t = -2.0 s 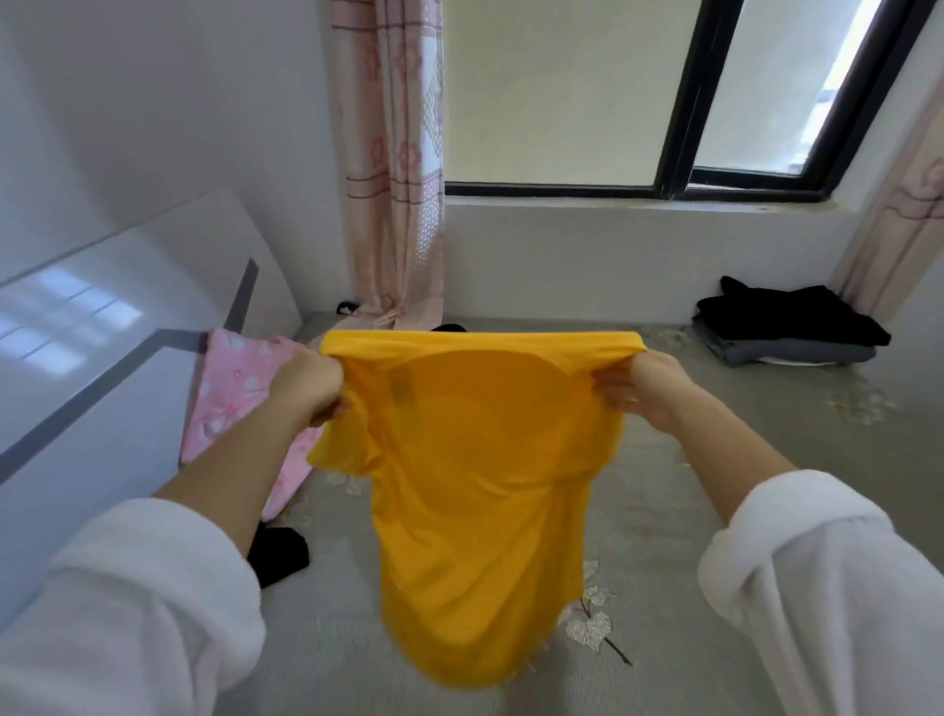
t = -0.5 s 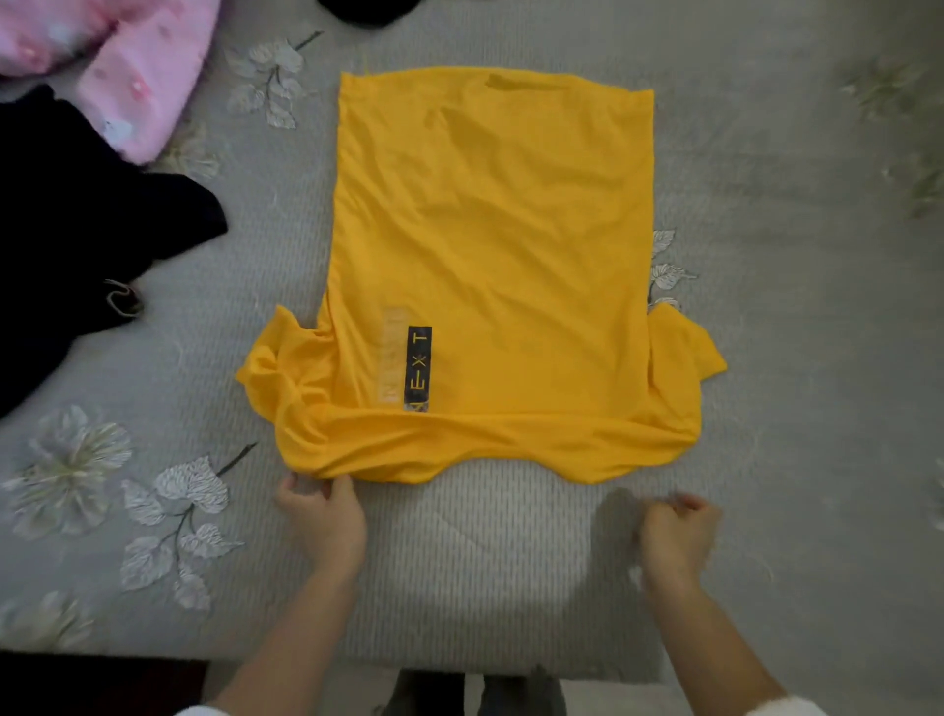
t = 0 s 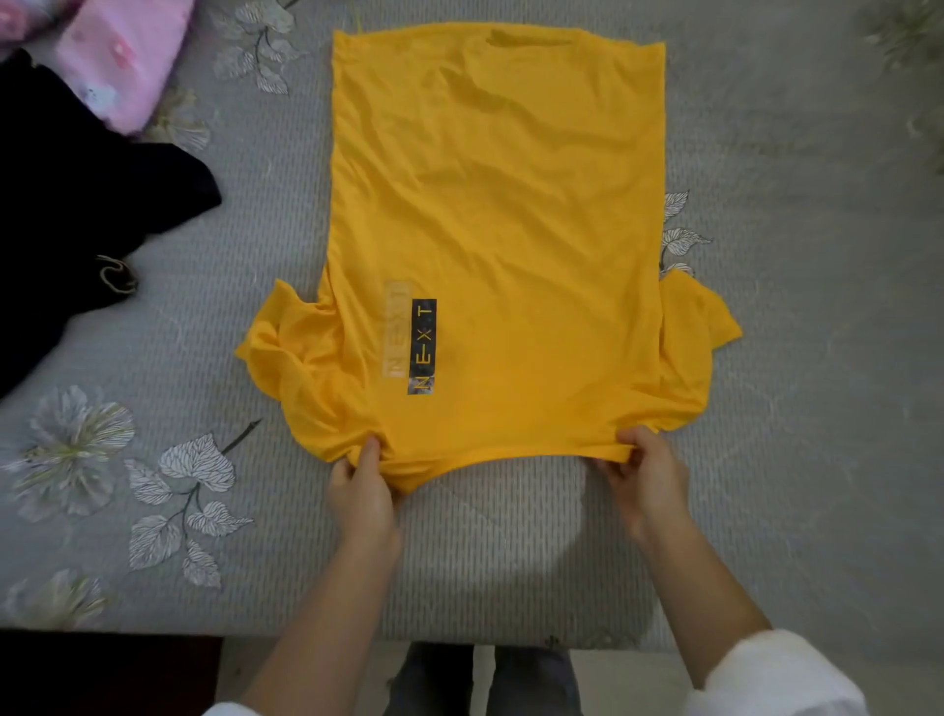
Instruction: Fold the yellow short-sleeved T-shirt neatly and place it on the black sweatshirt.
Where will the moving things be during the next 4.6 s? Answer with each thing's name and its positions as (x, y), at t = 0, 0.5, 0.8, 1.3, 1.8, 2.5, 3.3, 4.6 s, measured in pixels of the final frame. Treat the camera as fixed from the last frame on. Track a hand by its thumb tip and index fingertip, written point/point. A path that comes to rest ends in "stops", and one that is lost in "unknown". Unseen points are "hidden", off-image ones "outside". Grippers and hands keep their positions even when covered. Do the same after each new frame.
yellow short-sleeved T-shirt: (494, 258) (495, 274) (492, 276) (502, 284) (506, 286) (521, 285) (499, 286) (477, 266)
left hand: (372, 436)/(374, 439) (373, 468)/(353, 477) (462, 485)/(474, 453) (530, 455)/(527, 414) (650, 491)/(638, 394) (676, 495)/(636, 384) (575, 495)/(569, 438) (213, 368)/(226, 380)
right hand: (613, 435)/(620, 428) (604, 486)/(625, 507) (660, 430)/(687, 430) (720, 382)/(711, 396) (820, 397)/(804, 404) (817, 378)/(838, 396) (588, 402)/(594, 344) (400, 446)/(386, 360)

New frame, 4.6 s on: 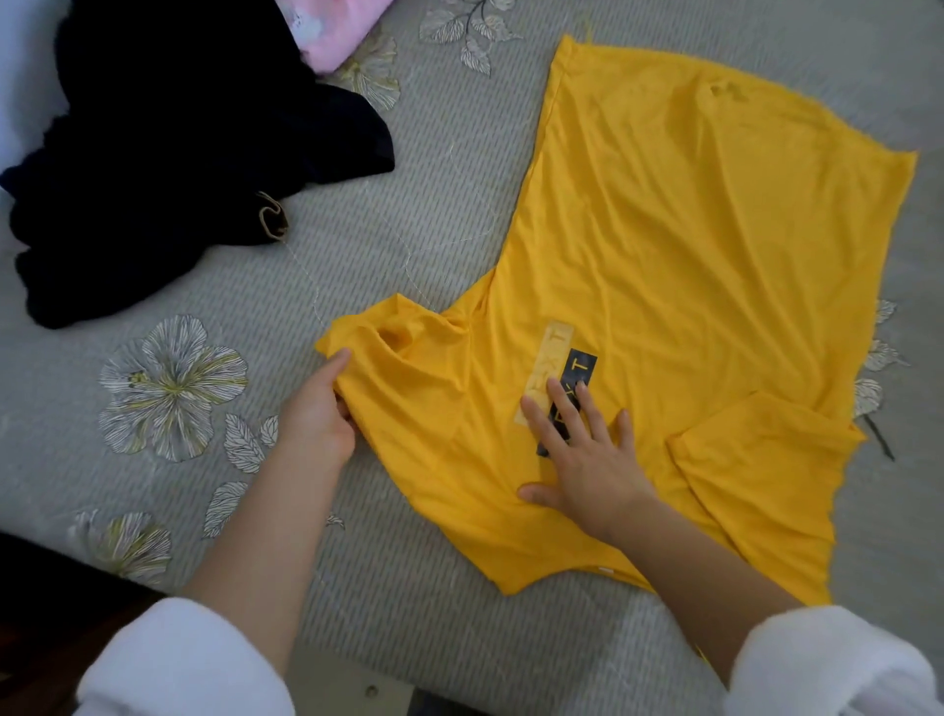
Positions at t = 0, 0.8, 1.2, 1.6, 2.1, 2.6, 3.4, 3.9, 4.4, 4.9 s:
yellow short-sleeved T-shirt: (671, 325) (679, 334) (684, 334) (690, 354) (696, 355) (690, 349) (702, 455) (700, 379) (683, 354) (698, 338)
left hand: (347, 346)/(347, 358) (353, 367)/(357, 371) (307, 368)/(323, 371) (539, 470)/(538, 438) (565, 503)/(563, 420) (525, 533)/(572, 494) (552, 498)/(557, 492) (612, 239)/(614, 246) (555, 224)/(517, 189) (593, 274)/(569, 229)
right hand: (515, 488)/(532, 394) (514, 488)/(529, 390) (513, 484)/(529, 389) (609, 478)/(631, 410) (702, 552)/(727, 476) (742, 601)/(733, 533) (833, 573)/(870, 572) (866, 335)/(885, 340) (863, 320)/(893, 320) (890, 361)/(913, 354)

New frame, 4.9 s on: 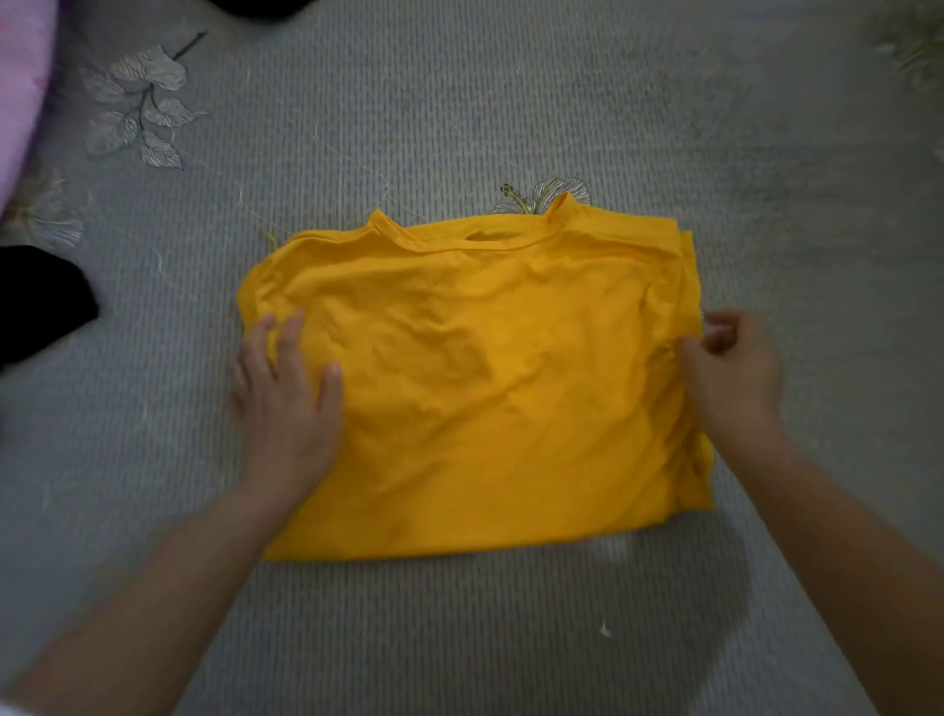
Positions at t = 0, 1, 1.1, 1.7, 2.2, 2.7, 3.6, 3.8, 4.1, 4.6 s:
yellow short-sleeved T-shirt: (479, 384) (490, 411) (491, 417) (500, 476) (484, 457) (411, 481) (378, 437) (365, 482) (364, 499) (373, 539)
left hand: (336, 361)/(298, 318) (371, 534)/(318, 470) (368, 539)/(313, 476) (602, 669)/(579, 558) (709, 679)/(703, 598) (428, 586)/(467, 546) (296, 567)/(292, 570) (202, 552)/(211, 551) (208, 562)/(208, 566) (219, 610)/(242, 642)
right hand: (681, 333)/(703, 315) (692, 515)/(717, 545) (711, 537)/(744, 570) (751, 486)/(745, 491) (698, 409)/(719, 410) (570, 328)/(591, 337) (486, 395)/(506, 392) (510, 500)/(525, 515) (496, 415)/(532, 397) (491, 494)/(513, 460)

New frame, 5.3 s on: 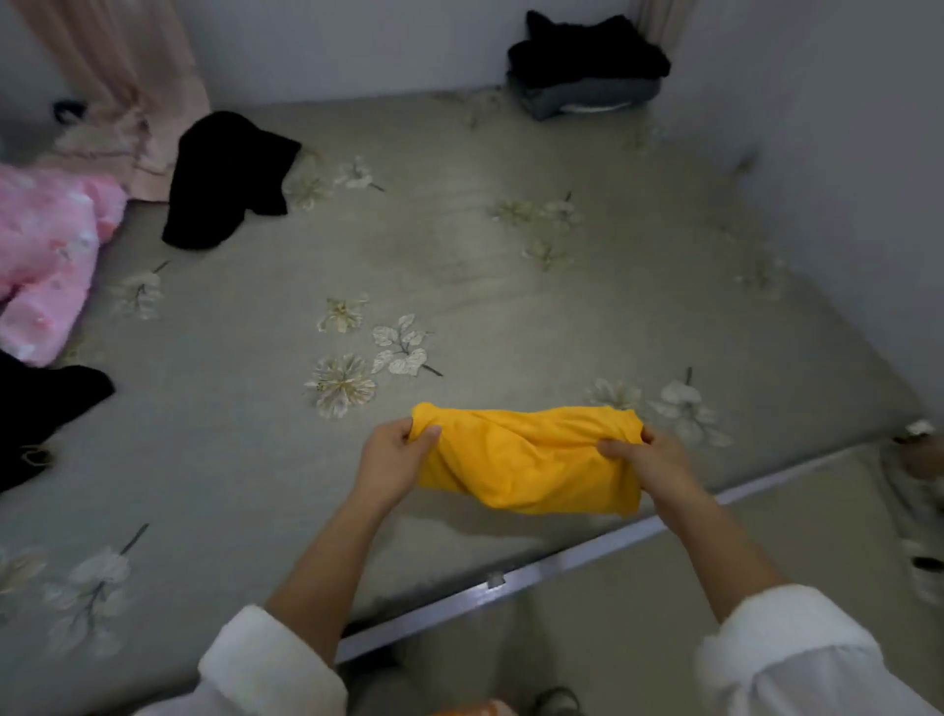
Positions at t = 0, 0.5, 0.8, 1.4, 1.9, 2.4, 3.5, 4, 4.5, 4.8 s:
yellow short-sleeved T-shirt: (527, 458) outside outside outside outside (941, 106) (704, 3) outside (599, 35) (598, 40)
left hand: (437, 427)/(419, 453) (866, 383)/(855, 403) outside outside outside (917, 70)/(914, 79) outside outside (567, 42)/(553, 49) (565, 59)/(555, 67)
right hand: (595, 443)/(610, 434) outside outside outside outside outside outside outside (634, 40)/(632, 43) (648, 52)/(652, 47)

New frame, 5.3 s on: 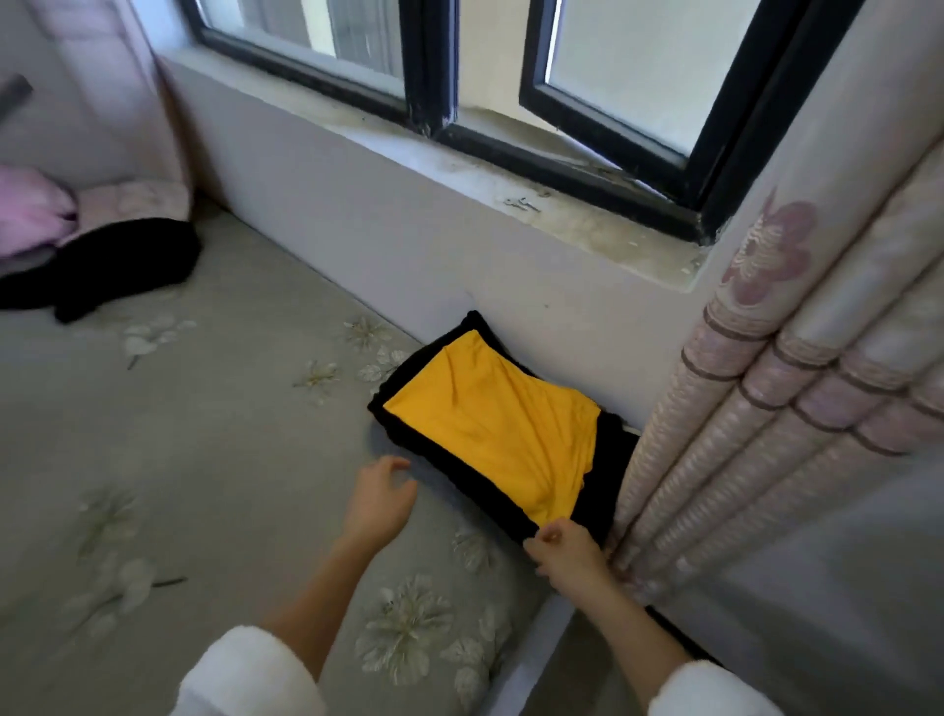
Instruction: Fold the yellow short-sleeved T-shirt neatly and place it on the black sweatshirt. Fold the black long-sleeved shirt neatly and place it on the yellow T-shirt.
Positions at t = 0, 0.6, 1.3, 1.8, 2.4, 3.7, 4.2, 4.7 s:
left hand: (407, 481)/(404, 462) outside unknown
right hand: (523, 540)/(532, 544) outside unknown

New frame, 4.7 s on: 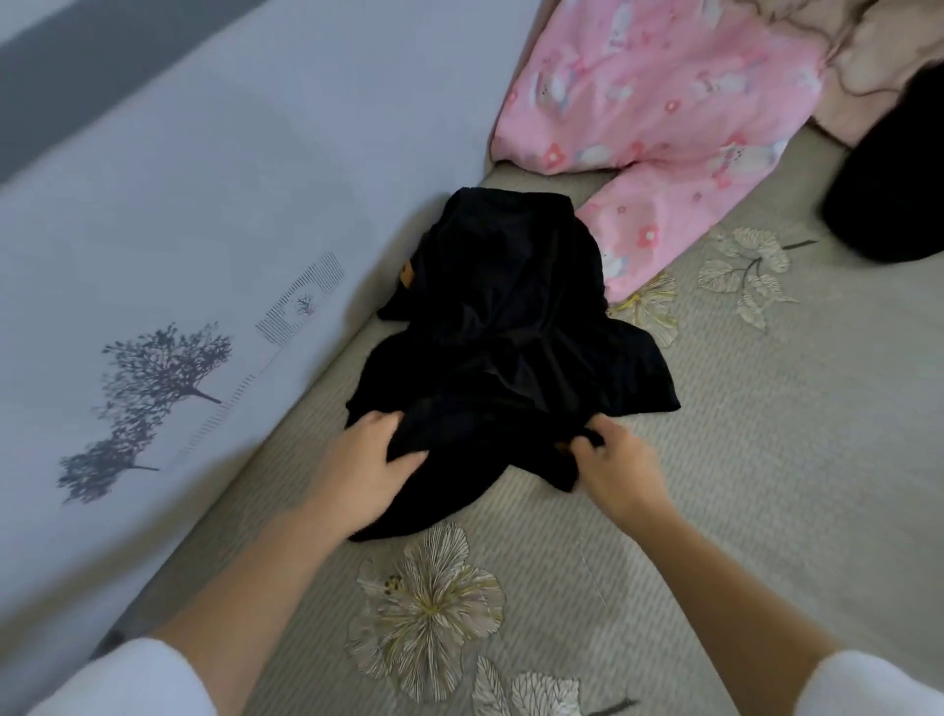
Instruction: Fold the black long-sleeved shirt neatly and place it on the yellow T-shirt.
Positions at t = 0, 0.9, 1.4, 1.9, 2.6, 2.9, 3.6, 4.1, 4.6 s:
black long-sleeved shirt: (494, 362) outside outside (722, 715) outside outside hidden hidden outside
left hand: (427, 443)/(417, 424) outside (630, 597)/(574, 532) outside/(533, 688) outside outside unknown
right hand: (577, 437)/(574, 444) outside (818, 660)/(800, 602) (776, 593)/(779, 597) (855, 715)/(885, 700) outside unknown

